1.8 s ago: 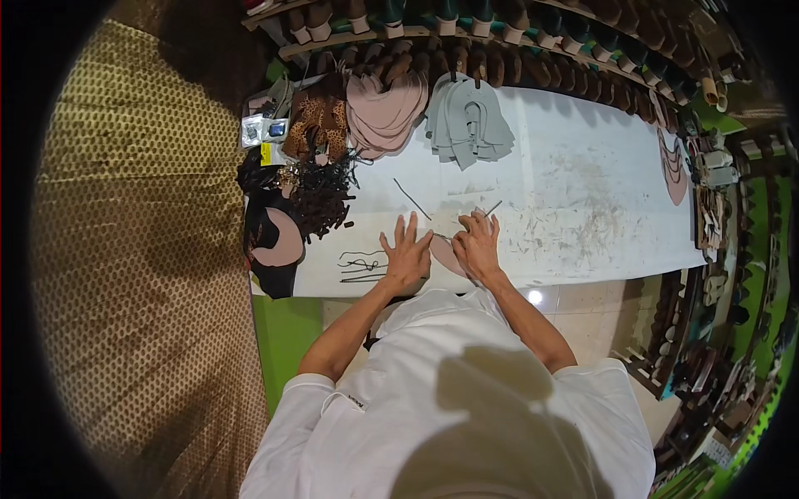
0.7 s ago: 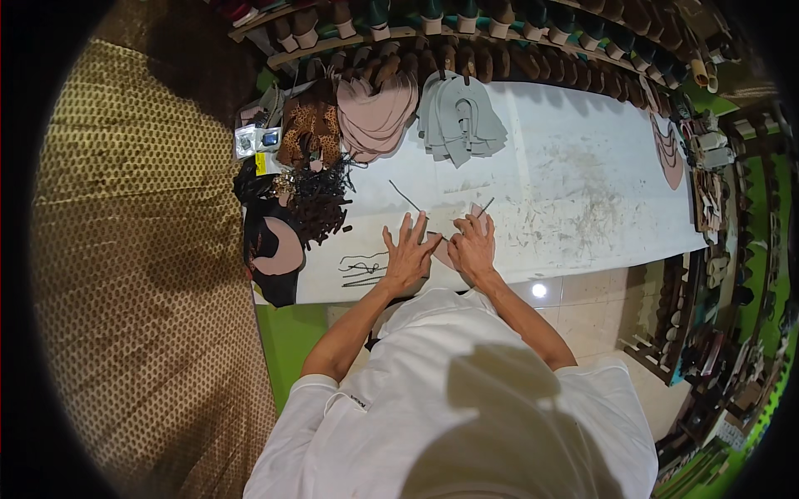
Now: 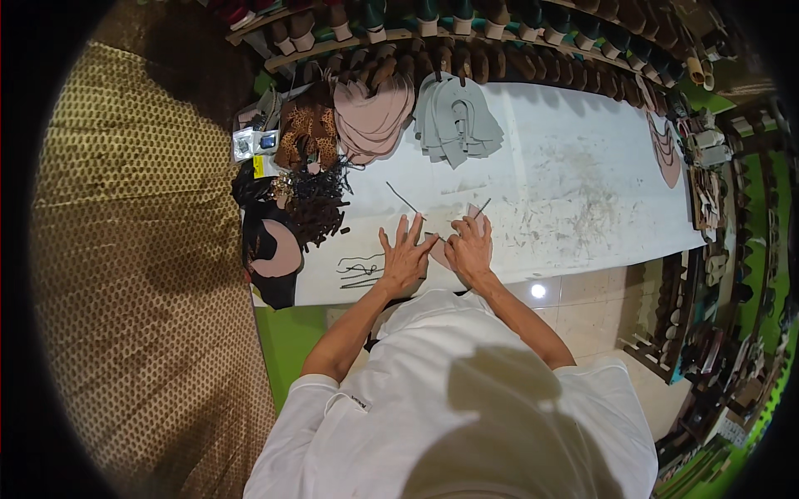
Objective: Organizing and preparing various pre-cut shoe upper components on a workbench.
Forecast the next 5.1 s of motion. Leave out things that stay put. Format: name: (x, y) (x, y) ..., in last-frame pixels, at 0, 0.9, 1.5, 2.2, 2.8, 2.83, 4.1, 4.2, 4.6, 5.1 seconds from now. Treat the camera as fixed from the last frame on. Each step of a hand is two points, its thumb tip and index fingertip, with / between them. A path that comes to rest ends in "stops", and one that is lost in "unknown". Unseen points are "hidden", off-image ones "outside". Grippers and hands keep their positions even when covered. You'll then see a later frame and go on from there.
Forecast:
right hand: (448, 246)/(452, 243) (449, 246)/(451, 241) (468, 239)/(476, 236) (470, 271)/(469, 260) (474, 273)/(476, 270) (473, 273)/(476, 271) (457, 252)/(461, 252) stops

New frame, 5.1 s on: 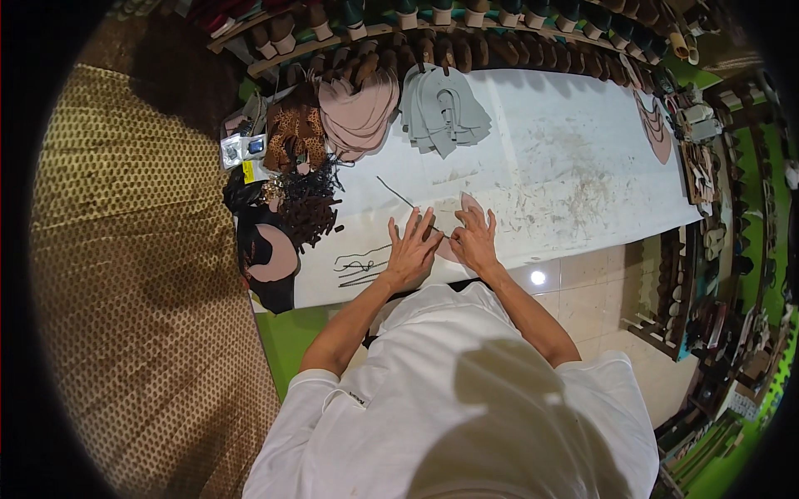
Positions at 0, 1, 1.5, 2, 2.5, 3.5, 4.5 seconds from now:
right hand: (453, 242)/(456, 240) (468, 256)/(473, 253) (496, 259)/(499, 255) (467, 249)/(470, 245) (469, 242)/(473, 240) (470, 243)/(473, 240) (469, 236)/(470, 230)

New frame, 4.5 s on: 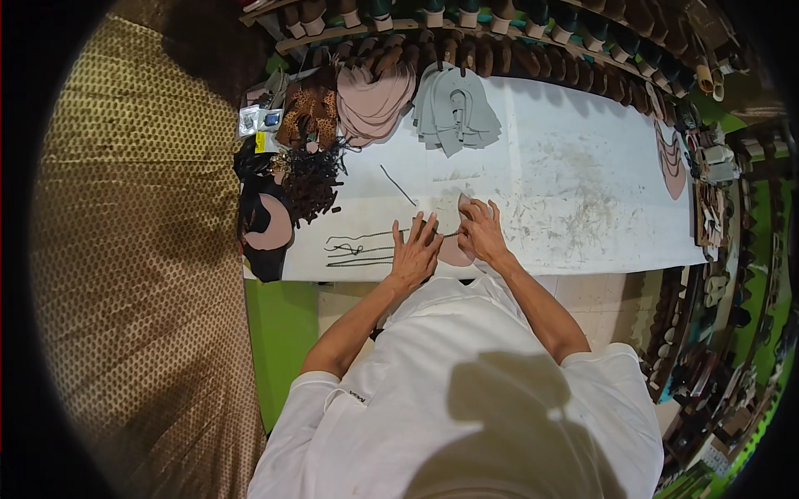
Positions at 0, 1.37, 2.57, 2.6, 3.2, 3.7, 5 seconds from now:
left hand: (435, 251)/(442, 236) (442, 252)/(449, 236) (449, 253)/(452, 233) stops
right hand: (463, 238)/(465, 233) (463, 234)/(463, 231) (481, 233)/(484, 230) (482, 230)/(485, 227) (482, 222)/(481, 211) (475, 227)/(473, 224) (471, 219)/(471, 217)

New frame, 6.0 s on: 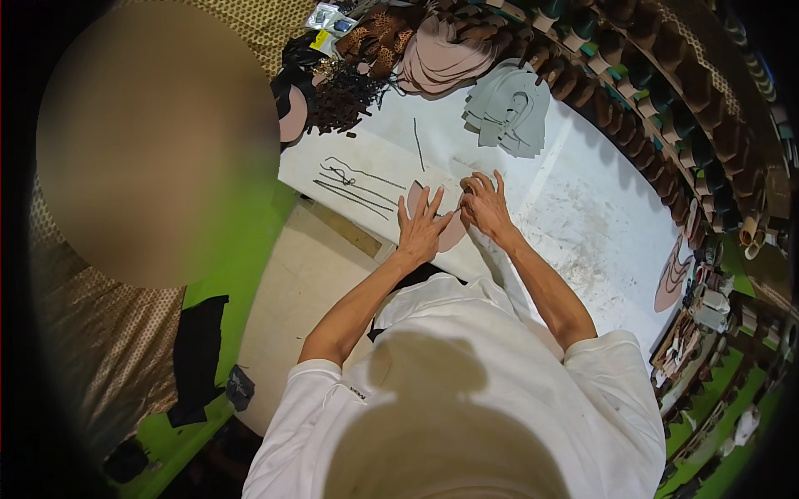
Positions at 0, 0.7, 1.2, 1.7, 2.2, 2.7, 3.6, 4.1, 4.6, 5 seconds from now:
left hand: (433, 231)/(451, 214) (435, 232)/(453, 213) (436, 231)/(456, 211) (438, 233)/(457, 212) (442, 234)/(457, 209) (445, 227)/(460, 203) (449, 224)/(458, 204) stops
right hand: (467, 211)/(464, 206) (465, 204)/(464, 204) (463, 206)/(465, 200) (471, 207)/(472, 203) (466, 199)/(466, 196) (464, 197)/(467, 196) (471, 194)/(476, 192) stops

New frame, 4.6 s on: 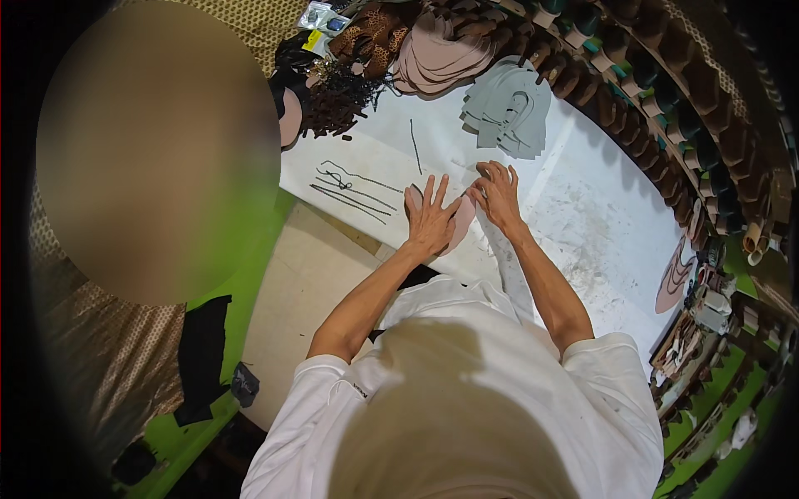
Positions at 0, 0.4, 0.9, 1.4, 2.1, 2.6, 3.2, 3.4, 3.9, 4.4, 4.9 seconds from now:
pink U-shaped shoe upper: (458, 227) (459, 226) (458, 227) (458, 227) (458, 228) (455, 229) (456, 230) (458, 228) (458, 229) (445, 235) (440, 236)
thin black trim strip: (457, 203) (457, 204) (456, 204) (457, 202) (456, 202) (454, 208) (454, 210) (455, 206) (453, 213) (443, 217) (438, 217)
left hand: (450, 222)/(459, 201) (450, 226)/(458, 205) (449, 223)/(458, 206) (452, 216)/(461, 201) (453, 218)/(460, 198) (449, 222)/(453, 199) (448, 230)/(456, 207) (453, 222)/(463, 197) (454, 224)/(458, 192) (435, 239)/(437, 219) (433, 239)/(431, 212)
right hand: (472, 191)/(475, 189) (472, 193)/(474, 189) (471, 188)/(478, 189) (471, 189)/(477, 189) (471, 187)/(478, 186) (473, 207)/(466, 193) (475, 206)/(473, 191) (474, 204)/(471, 191) (472, 205)/(468, 189) (466, 222)/(457, 207) (460, 233)/(447, 216)

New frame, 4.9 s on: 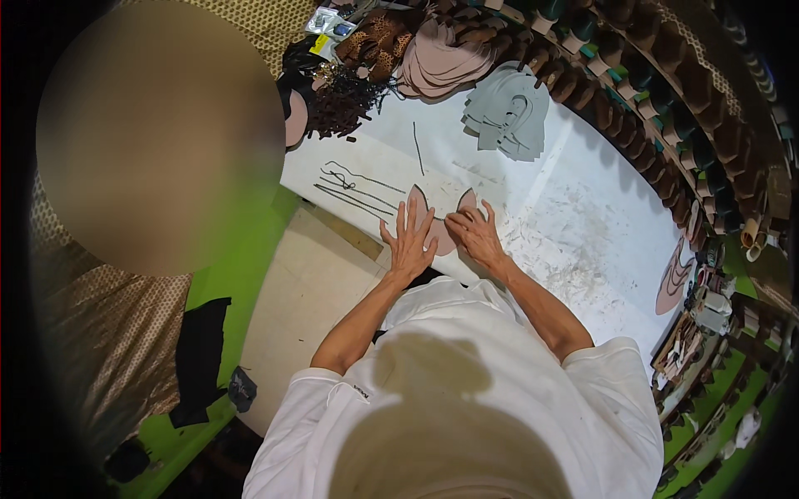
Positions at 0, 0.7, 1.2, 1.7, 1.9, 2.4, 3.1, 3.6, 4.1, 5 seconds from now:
pink U-shaped shoe upper: (441, 237) (440, 234) (443, 234) (481, 291) (501, 325) (590, 349) (647, 318) (649, 306) (646, 304) (655, 299)
thin black trim strip: (439, 218) (441, 218) (442, 218) (482, 279) (504, 315) (596, 342) (652, 310) (655, 298) (652, 295) (662, 290)
left hand: (435, 240)/(432, 213) (417, 211)/(409, 211) (412, 218)/(408, 219) (448, 277)/(441, 272) (474, 315)/(467, 308) (576, 328)/(570, 321) (637, 291)/(632, 285) (637, 278)/(634, 274) (636, 275)/(632, 271) (624, 294)/(629, 277)
right hand: (461, 234)/(448, 217) (470, 215)/(474, 215) (475, 214)/(479, 216) (516, 272)/(519, 270) (533, 308)/(538, 304) (610, 345)/(610, 342) (661, 319)/(661, 318) (665, 304)/(665, 304) (662, 302)/(663, 301) (650, 305)/(657, 297)

